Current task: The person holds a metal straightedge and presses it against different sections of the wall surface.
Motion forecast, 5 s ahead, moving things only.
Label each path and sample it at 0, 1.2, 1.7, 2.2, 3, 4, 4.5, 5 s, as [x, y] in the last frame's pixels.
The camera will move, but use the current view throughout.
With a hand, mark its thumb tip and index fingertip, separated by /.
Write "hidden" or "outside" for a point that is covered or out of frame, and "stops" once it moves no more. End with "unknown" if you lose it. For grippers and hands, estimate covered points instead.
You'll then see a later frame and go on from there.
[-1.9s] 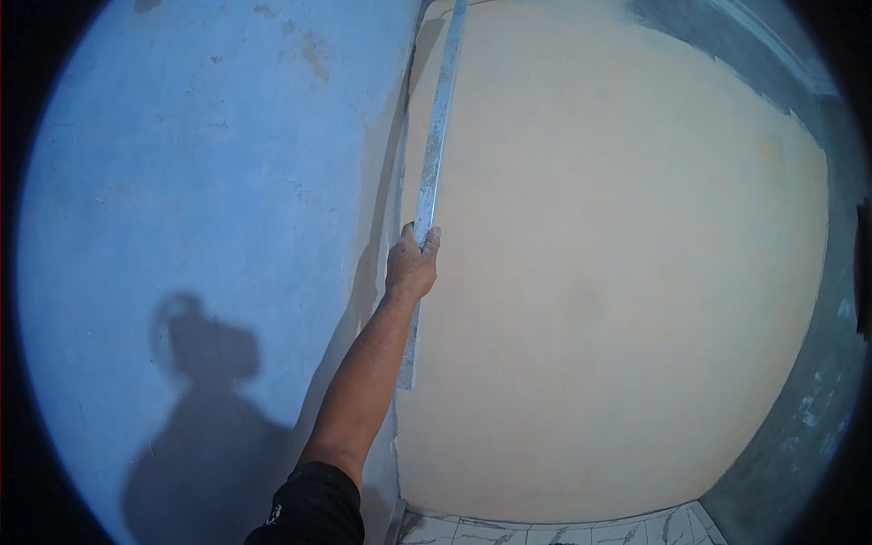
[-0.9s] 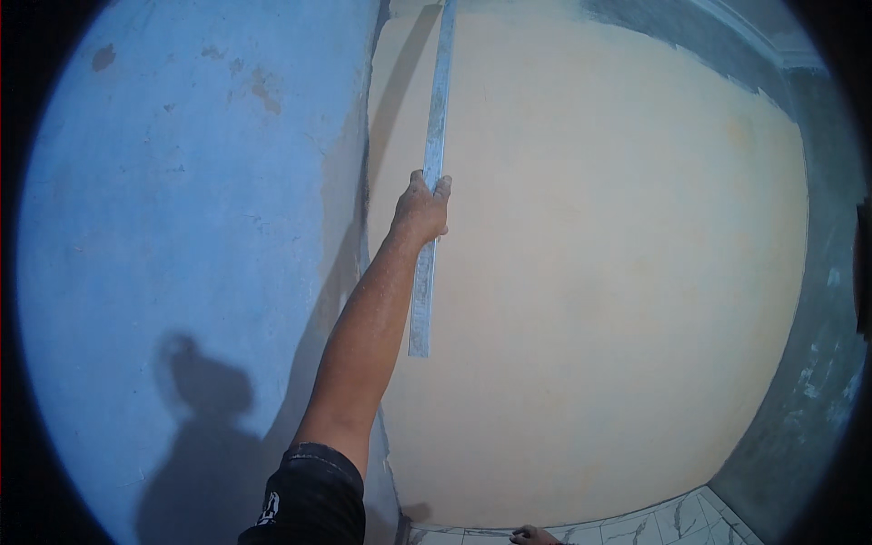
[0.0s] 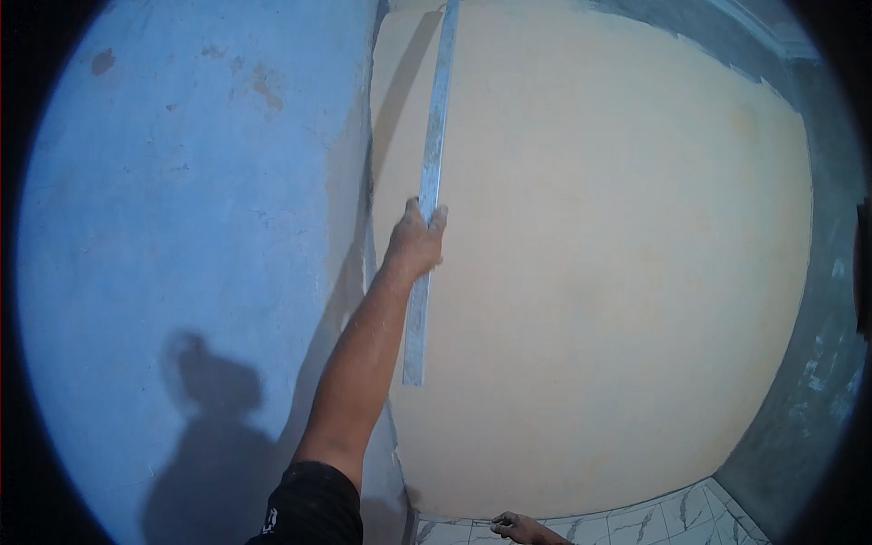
paint roller on long metal pole: [432, 166] [473, 128] [510, 154] [527, 199] [637, 147] [542, 202] [605, 165] [548, 258]
left hand: [447, 211]/[423, 211] [491, 169]/[464, 170] [490, 235]/[452, 194] [429, 489]/[431, 464] outside [384, 532]/[390, 530] [388, 537]/[393, 534] [438, 498]/[443, 482]
right hand: [494, 529]/[493, 522] [461, 262]/[488, 226] [494, 241]/[527, 212] [518, 311]/[552, 275] [625, 271]/[645, 246] [532, 329]/[559, 307] [596, 276]/[614, 265] [525, 421]/[552, 397]

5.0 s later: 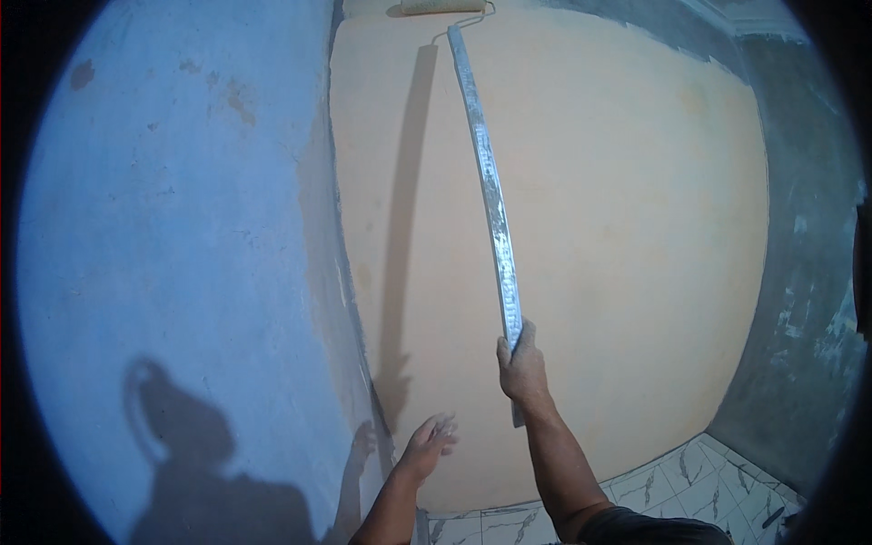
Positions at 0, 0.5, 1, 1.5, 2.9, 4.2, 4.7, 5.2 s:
paint roller on long metal pole: [495, 204] [506, 107] [535, 130] [518, 187] [532, 173] [552, 154] [536, 158] [524, 116]
left hand: [447, 428]/[449, 418] [462, 419]/[467, 409] [464, 401]/[470, 393] [475, 358]/[480, 350] [461, 364]/[466, 356] [484, 367]/[488, 357] [558, 285]/[536, 267] [547, 232]/[512, 198]
right hand: [503, 336]/[522, 316] [511, 168]/[528, 168] [549, 209]/[562, 207] [525, 299]/[540, 286] [539, 276]/[552, 269] [560, 248]/[572, 247] [544, 241]/[553, 249] [546, 186]/[550, 186]

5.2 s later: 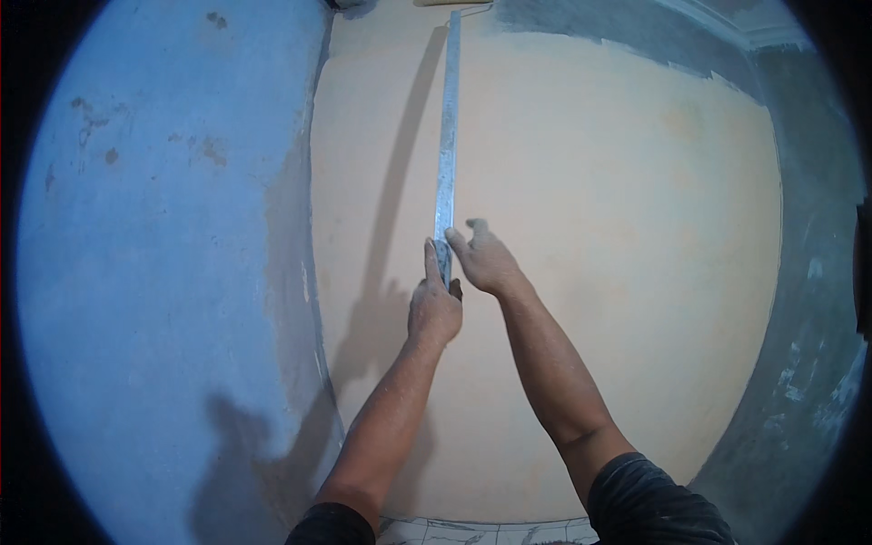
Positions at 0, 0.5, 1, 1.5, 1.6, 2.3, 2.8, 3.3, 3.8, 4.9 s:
paint roller on long metal pole: [448, 153] [461, 77] [484, 136] [484, 108] [487, 126] [478, 218] [470, 112] [483, 211] [496, 120] [532, 143]
left hand: [460, 285]/[425, 243] [461, 172]/[429, 136] [492, 246]/[454, 207] [493, 208]/[453, 168] [495, 235]/[456, 192] [489, 365]/[455, 322] [466, 209]/[433, 161] [486, 358]/[455, 311] [495, 220]/[463, 171] [539, 251]/[504, 203]
right hand: [458, 234]/[480, 232] [577, 365]/[570, 352] [574, 455]/[565, 449] [558, 483]/[550, 475] [551, 488]/[544, 480] [541, 513]/[536, 507] [521, 512]/[518, 505] [525, 518]/[524, 513] [538, 513]/[537, 509] [560, 513]/[558, 509]

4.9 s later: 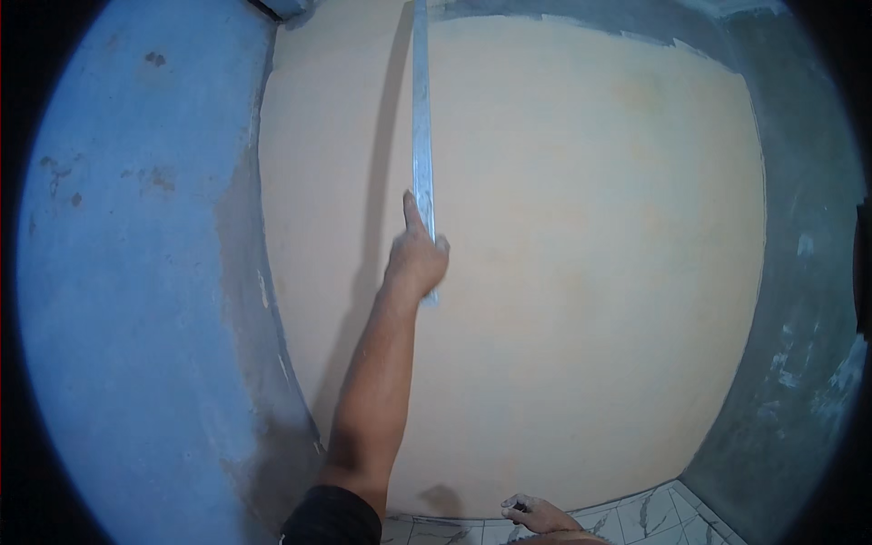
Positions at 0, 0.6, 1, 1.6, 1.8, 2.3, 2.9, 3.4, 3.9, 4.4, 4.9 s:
paint roller on long metal pole: [422, 134] [434, 103] [436, 87] [441, 85] [451, 123] [440, 83] [463, 199] [452, 179] [454, 241] [443, 193] [457, 242]
left hand: [440, 244]/[401, 199] [452, 202]/[414, 161] [455, 178]/[418, 140] [462, 176]/[425, 136] [476, 233]/[436, 188] [460, 173]/[423, 132] [493, 346]/[456, 303] [475, 302]/[435, 256] [480, 407]/[442, 369] [465, 320]/[425, 275] [481, 405]/[443, 365]
right hand: [504, 511]/[507, 507] [515, 511]/[520, 509] [520, 511]/[524, 508] [521, 517]/[527, 515] [518, 523]/[519, 512] [515, 528]/[524, 526] [502, 532]/[510, 529] [500, 528]/[505, 522] [497, 530]/[503, 525] [498, 535]/[504, 529] [500, 486]/[497, 481]

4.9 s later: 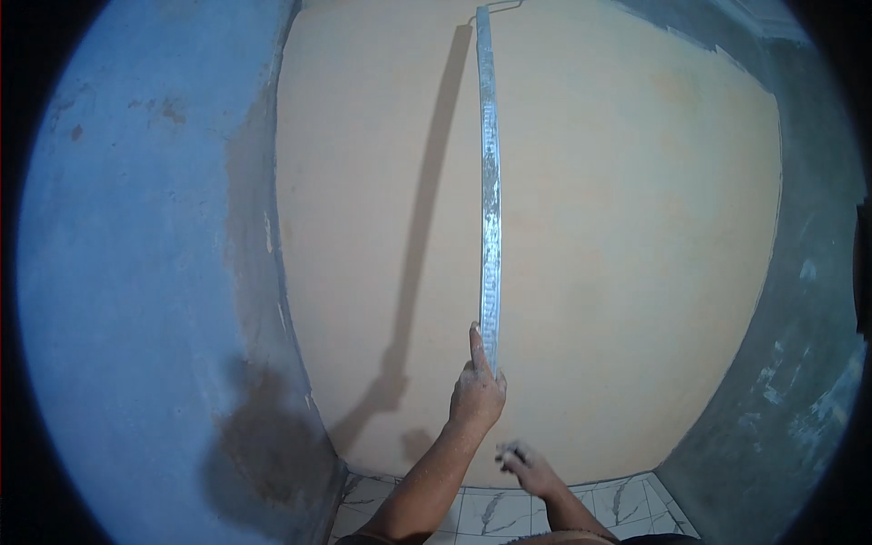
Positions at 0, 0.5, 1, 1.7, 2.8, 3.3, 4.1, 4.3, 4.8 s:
paint roller on long metal pole: [492, 202] [500, 143] [494, 164] [525, 68] [534, 170] [528, 141] [569, 152] [551, 192] [554, 80]
left hand: [497, 371]/[464, 327] [510, 308]/[485, 279] [514, 362]/[495, 338] [406, 402]/[390, 367] [347, 493]/[346, 485] [340, 484]/[338, 474] [328, 475]/[325, 466] stops
right hand: [504, 456]/[499, 450] [486, 238]/[511, 210] [487, 277]/[512, 253] [510, 92]/[528, 111] [531, 264]/[549, 255] [514, 201]/[538, 203] [563, 224]/[584, 229] [540, 273]/[561, 278] [545, 106]/[568, 116]

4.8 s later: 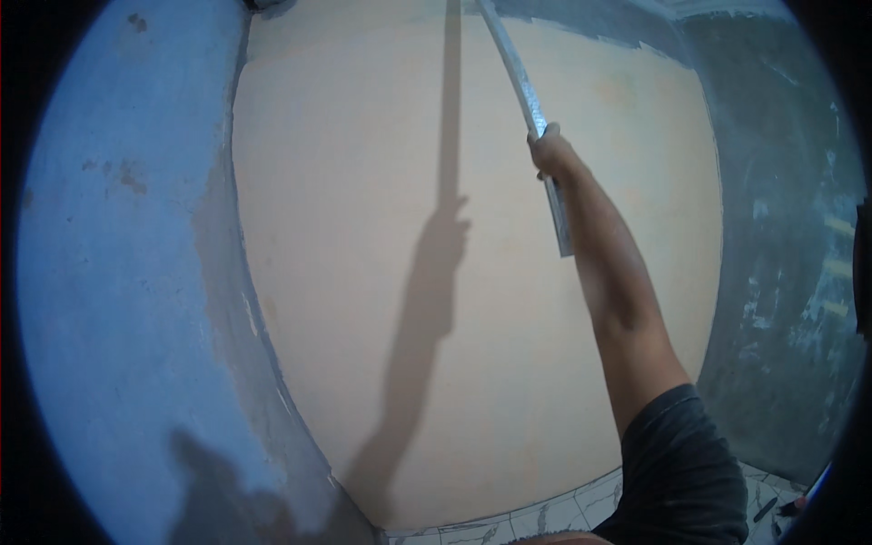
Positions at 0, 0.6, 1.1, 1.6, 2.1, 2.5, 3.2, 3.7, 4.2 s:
paint roller on long metal pole: [531, 106] [585, 170] [553, 140] [558, 104] [581, 178] [568, 99] [579, 125] [560, 118] [590, 175]
left hand: [393, 541]/[383, 535] [391, 538]/[381, 532] [390, 539]/[380, 533] [401, 539]/[389, 535] [396, 541]/[385, 536] [409, 544]/[396, 540] outside outside outside
right hand: [528, 132]/[546, 137] [595, 229]/[608, 229] [556, 183]/[571, 188] [557, 128]/[573, 130] [595, 248]/[608, 247] [572, 129]/[586, 132] [590, 164]/[600, 166] [567, 152]/[579, 148] [607, 248]/[609, 245]

